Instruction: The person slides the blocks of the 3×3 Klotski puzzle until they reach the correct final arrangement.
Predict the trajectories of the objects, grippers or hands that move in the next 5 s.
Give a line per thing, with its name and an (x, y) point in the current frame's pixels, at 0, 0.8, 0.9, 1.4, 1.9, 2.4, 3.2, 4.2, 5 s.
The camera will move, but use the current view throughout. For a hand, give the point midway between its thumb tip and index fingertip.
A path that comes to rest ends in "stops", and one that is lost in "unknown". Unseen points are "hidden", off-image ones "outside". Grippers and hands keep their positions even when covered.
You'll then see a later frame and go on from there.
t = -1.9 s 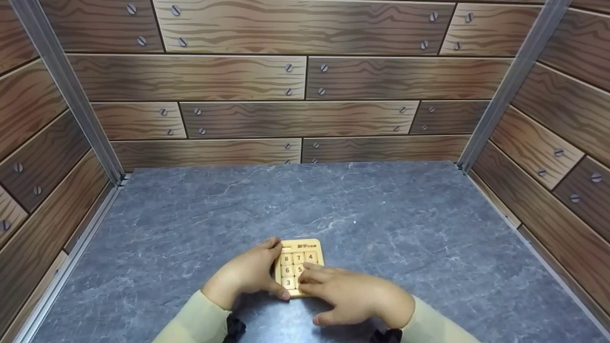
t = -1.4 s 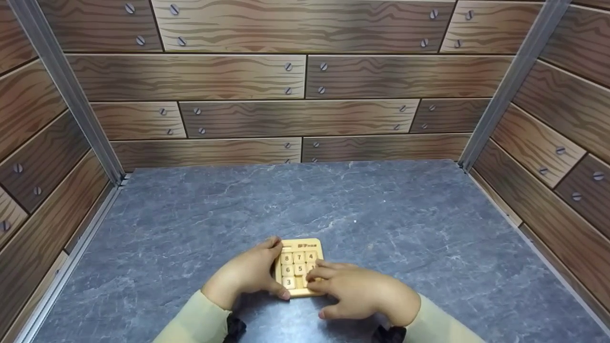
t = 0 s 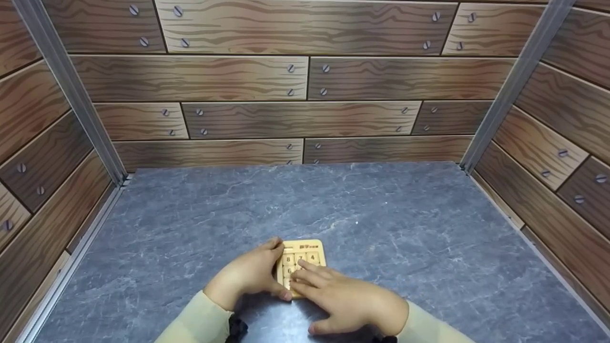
wooden tile number 3: (289, 284) (301, 284) (301, 284) hidden hidden hidden (303, 283) stops
wooden tile number 6: (288, 271) (288, 271) (288, 271) (287, 271) (287, 274) (289, 283) stops
wooden tile number 7: (300, 257) (300, 257) (300, 257) (300, 257) (300, 257) (300, 257) hidden (298, 258) (288, 259)
right hand: (308, 306) (317, 305) (317, 305) (307, 288) (301, 296) (302, 301) (300, 281) (304, 280) (299, 281)

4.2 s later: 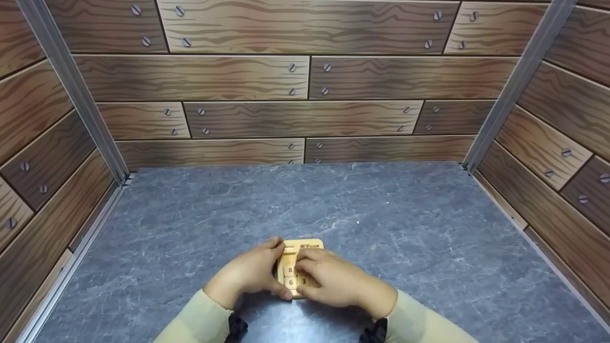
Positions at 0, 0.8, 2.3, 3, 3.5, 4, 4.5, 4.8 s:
right hand: (305, 279) (299, 280) (311, 276) (322, 285) (323, 281) (321, 276) (325, 301) (324, 301)

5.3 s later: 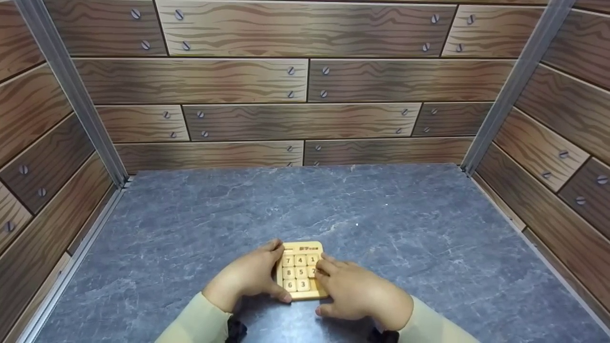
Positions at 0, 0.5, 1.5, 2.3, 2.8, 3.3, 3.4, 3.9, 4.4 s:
right hand: (323, 293) (319, 285) (322, 299) (306, 307) (314, 303) (308, 292) (304, 289) (301, 295) (301, 304)

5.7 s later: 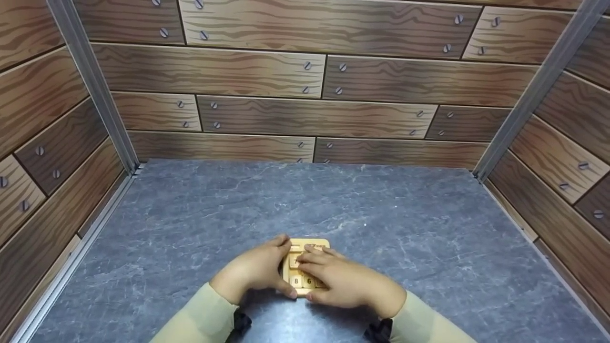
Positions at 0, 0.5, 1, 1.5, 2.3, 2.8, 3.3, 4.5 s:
wooden tile number 4: (306, 256) (306, 256) (305, 258) (296, 257) stops
wooden tile number 1: hidden hidden hidden hidden (319, 257) (308, 258) stops
right hand: (310, 281) (312, 285) (317, 274) (310, 281) (329, 278) (321, 278) (327, 283) (331, 279)

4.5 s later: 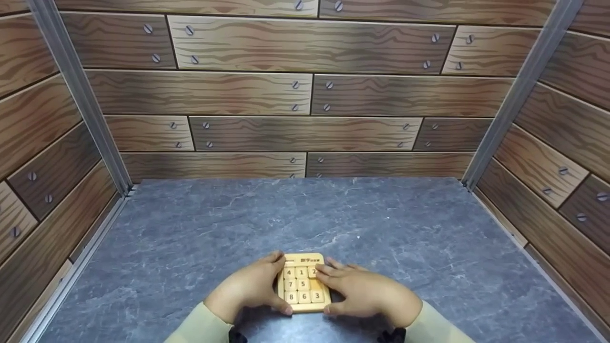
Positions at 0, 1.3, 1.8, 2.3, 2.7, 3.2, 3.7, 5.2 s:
wooden tile number 3: (317, 296) (315, 284) stops
right hand: (326, 293) (326, 303) (315, 316) (324, 318) (324, 315) (304, 321) (316, 319) (302, 317)

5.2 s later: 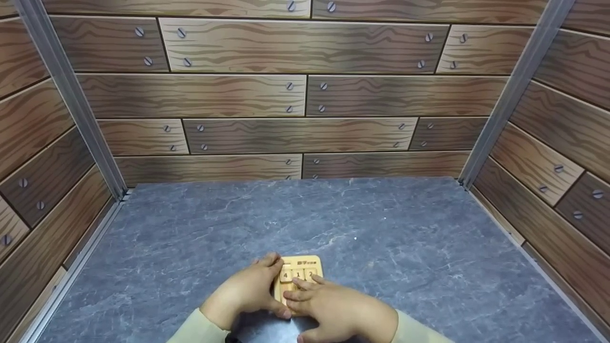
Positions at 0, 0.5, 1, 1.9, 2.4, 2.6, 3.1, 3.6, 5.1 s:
wooden tile number 2: (311, 273) (311, 273) (311, 273) hidden hidden hidden (311, 274) (300, 276) (297, 275)
wooden tile number 4: (285, 275) (285, 277) (286, 282) (287, 288) stops
right hand: (299, 321) (298, 304) (298, 306) (310, 296) (302, 300) (303, 301) (322, 292) (314, 293) (321, 298)

